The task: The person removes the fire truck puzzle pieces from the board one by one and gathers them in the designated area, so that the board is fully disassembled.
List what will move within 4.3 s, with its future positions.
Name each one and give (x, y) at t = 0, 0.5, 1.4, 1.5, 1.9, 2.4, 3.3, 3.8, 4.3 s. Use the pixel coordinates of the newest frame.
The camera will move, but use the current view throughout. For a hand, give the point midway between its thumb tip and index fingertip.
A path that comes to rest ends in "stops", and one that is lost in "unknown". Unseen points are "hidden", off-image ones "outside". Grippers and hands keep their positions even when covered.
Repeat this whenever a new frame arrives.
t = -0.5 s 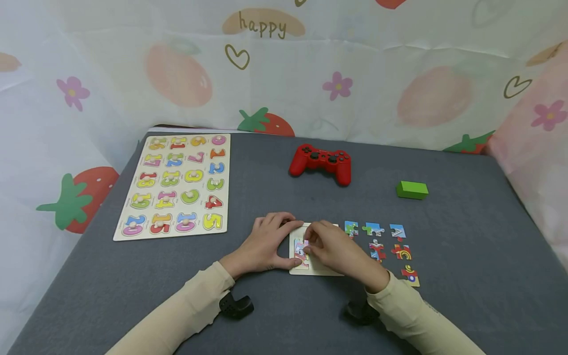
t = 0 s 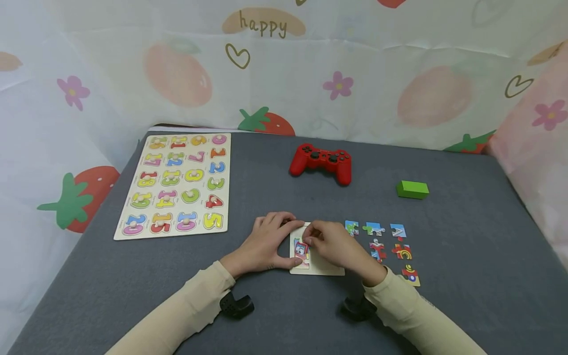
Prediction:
red and blue fire truck window puzzle piece: (302, 248) (302, 248) (357, 248) stops
right hand: (300, 236) (301, 236) (351, 237) (352, 238) (349, 239) (347, 246) (300, 255) (301, 254) (301, 249)

